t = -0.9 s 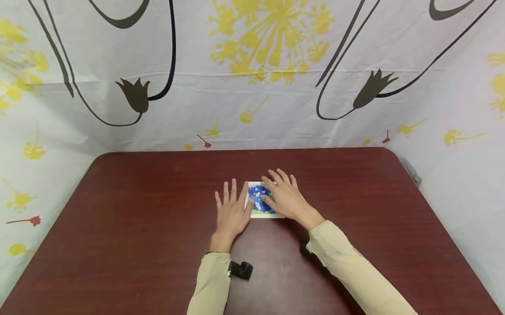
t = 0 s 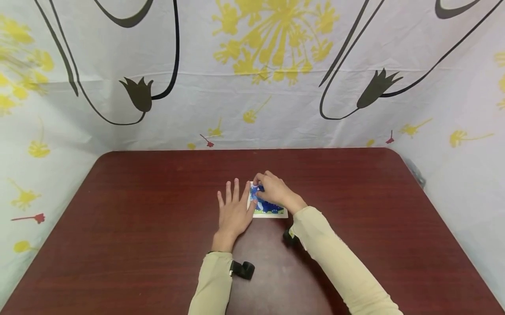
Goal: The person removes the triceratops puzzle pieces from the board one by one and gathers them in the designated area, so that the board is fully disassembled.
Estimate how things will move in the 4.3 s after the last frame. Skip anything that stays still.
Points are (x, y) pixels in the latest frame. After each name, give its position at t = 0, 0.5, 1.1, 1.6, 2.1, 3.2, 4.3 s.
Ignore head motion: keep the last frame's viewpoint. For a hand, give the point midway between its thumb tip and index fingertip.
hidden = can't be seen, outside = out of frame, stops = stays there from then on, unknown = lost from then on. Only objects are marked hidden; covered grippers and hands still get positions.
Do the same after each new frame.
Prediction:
blue and lilac corner puzzle piece: (255, 190) (255, 190) (255, 190) (255, 190) (256, 188) (293, 183) (289, 186)
right hand: (260, 190) (260, 190) (260, 190) (260, 191) (260, 190) (299, 182) (296, 186)

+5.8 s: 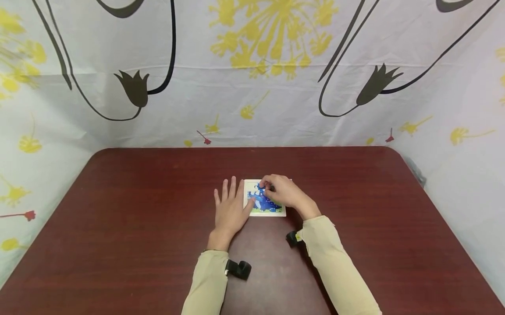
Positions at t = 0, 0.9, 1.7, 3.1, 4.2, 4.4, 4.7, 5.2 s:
blue puzzle piece with pale sky edge: (261, 187) (261, 186) (264, 185) (271, 186) (302, 182) stops
right hand: (267, 190) (262, 190) (263, 190) (269, 186) (310, 181) stops

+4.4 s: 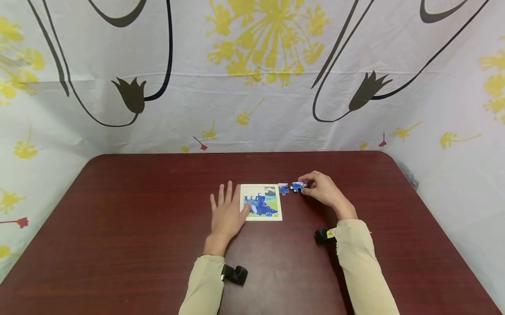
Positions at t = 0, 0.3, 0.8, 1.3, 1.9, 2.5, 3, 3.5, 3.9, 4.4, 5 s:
right hand: (305, 186) (305, 185) (304, 187) (304, 187) (304, 187) (294, 182) (271, 195) (271, 196) (271, 196) (271, 196) (276, 193)

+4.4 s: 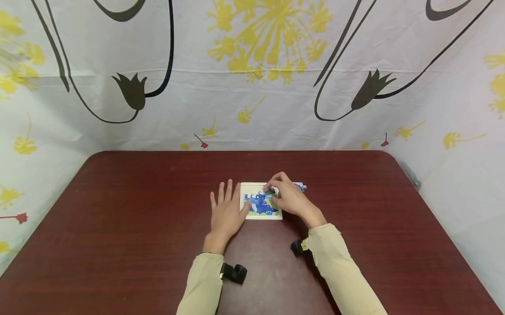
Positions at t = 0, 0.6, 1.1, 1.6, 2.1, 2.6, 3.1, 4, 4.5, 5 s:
teal mountain corner puzzle piece: (271, 191) (272, 190) (273, 189) (282, 183) (311, 176) (314, 184) stops
right hand: (272, 195) (277, 192) (277, 189) (288, 183) (317, 176) (322, 183) (320, 186) (264, 198) (256, 201) (256, 201)

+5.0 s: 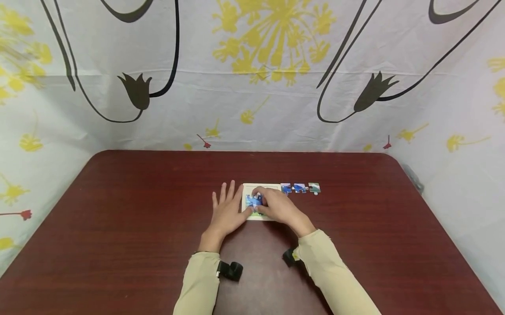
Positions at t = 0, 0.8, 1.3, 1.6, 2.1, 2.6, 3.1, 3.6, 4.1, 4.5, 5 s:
light blue puzzle piece: (252, 200) (253, 200) (253, 200) (253, 201) (267, 191) (291, 192) (289, 201) stops
right hand: (258, 201) (257, 201) (258, 201) (260, 199) (275, 189) (302, 191) (300, 199) (298, 200) (298, 200) (298, 199) (297, 195)

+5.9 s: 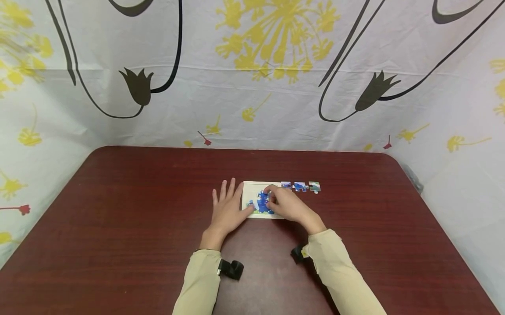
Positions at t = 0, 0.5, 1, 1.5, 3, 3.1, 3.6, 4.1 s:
dark blue puzzle piece: (263, 199) (263, 198) (263, 196) (278, 186) (303, 200) (303, 200) (301, 199) hidden
right hand: (270, 199) (270, 198) (270, 198) (286, 188) (311, 200) (311, 200) (308, 196) (283, 200)

